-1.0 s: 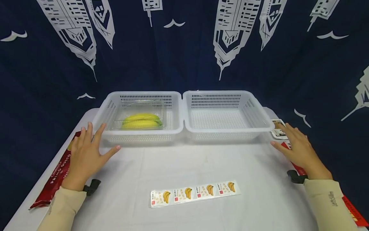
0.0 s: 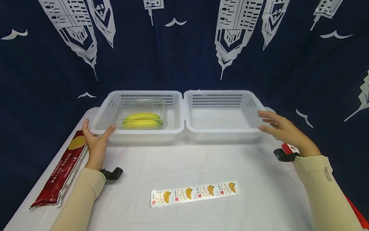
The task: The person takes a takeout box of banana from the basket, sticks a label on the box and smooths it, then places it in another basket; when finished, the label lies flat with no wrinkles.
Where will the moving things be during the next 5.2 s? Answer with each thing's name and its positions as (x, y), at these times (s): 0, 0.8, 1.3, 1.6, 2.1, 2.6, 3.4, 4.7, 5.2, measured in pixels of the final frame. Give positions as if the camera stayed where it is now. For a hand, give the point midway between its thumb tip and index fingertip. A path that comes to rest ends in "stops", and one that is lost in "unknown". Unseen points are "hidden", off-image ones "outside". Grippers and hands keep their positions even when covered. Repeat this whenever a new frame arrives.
right hand: (262, 120) (238, 111) (222, 109) (212, 107) (196, 105) (183, 104) (167, 102) (159, 105) (158, 105)

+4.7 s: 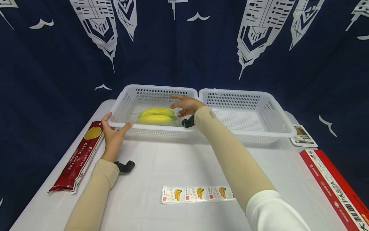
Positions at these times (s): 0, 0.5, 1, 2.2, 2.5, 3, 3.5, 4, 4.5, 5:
clear plastic box of banana and corn: (157, 111) (157, 111) (160, 105) (180, 106) (188, 111) (195, 123) (198, 138) (200, 152) (206, 160) (208, 159)
right hand: (174, 101) (174, 101) (180, 97) (209, 99) (218, 105) (226, 116) (231, 131) (231, 146) (234, 152) (235, 151)

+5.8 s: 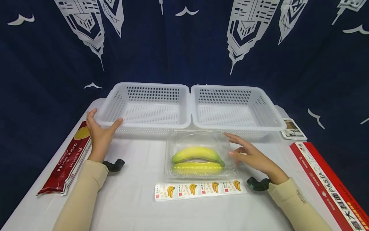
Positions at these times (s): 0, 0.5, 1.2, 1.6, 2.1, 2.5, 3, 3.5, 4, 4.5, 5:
banana label sticker: (165, 192) (165, 192) (165, 192) (165, 192) (165, 192) (165, 192) (165, 196) (168, 198) (173, 201) (173, 199) (178, 197)
backing strip of banana labels: (199, 189) (199, 189) (199, 189) (199, 189) (199, 189) (191, 192) (199, 191) (202, 190) (204, 189) (203, 190) (200, 191)
left hand: (112, 113) (121, 119) (146, 148) (158, 169) (162, 184) (163, 195) (159, 203) (165, 204) (171, 206) (167, 206) (159, 202)
right hand: (231, 144) (235, 145) (226, 158) (211, 172) (196, 189) (186, 200) (178, 200) (175, 203) (175, 206) (183, 203) (193, 197)

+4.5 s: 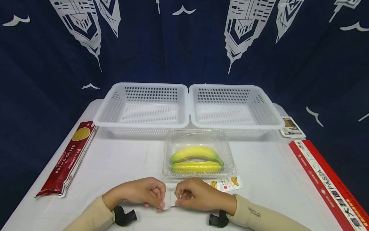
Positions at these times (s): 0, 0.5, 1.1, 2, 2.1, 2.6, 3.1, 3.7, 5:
banana label sticker: (172, 199) (177, 197) (178, 204) (186, 193) (188, 190) (191, 178) (196, 154) (200, 147) (198, 147)
left hand: (166, 206) (158, 202) (161, 163) (174, 142) (175, 142) (178, 142) stops
right hand: (182, 203) (192, 197) (191, 197) (189, 182) (191, 180) (198, 175) (204, 157) (207, 145) (208, 143)

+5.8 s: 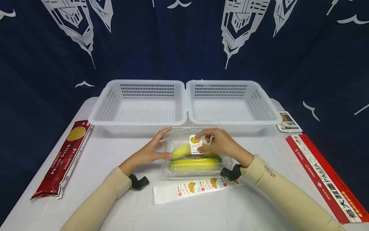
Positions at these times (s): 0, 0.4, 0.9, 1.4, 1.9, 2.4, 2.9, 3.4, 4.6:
clear plastic box of banana and corn: (196, 151) (196, 151) (196, 152) (196, 152) (196, 152) (196, 151) (197, 151) (196, 153) (210, 123)
banana label sticker: (196, 144) (196, 144) (196, 145) (196, 145) (196, 145) (196, 145) (196, 145) (195, 145) (205, 115)
right hand: (202, 145) (202, 144) (221, 132) (257, 107) (287, 105) (288, 114) (283, 115) stops

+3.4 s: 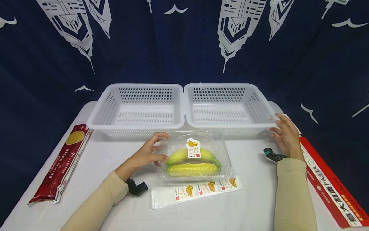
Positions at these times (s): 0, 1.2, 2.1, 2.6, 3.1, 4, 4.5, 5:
clear plastic box of banana and corn: (194, 156) (206, 126) (215, 92) (219, 92) (219, 101) (221, 107) stops
banana label sticker: (193, 148) (202, 118) (213, 85) (219, 85) (220, 93) (222, 100) stops
left hand: (173, 148) (176, 117) (189, 86) (199, 84) (204, 89) (206, 94) (209, 94) (212, 98)

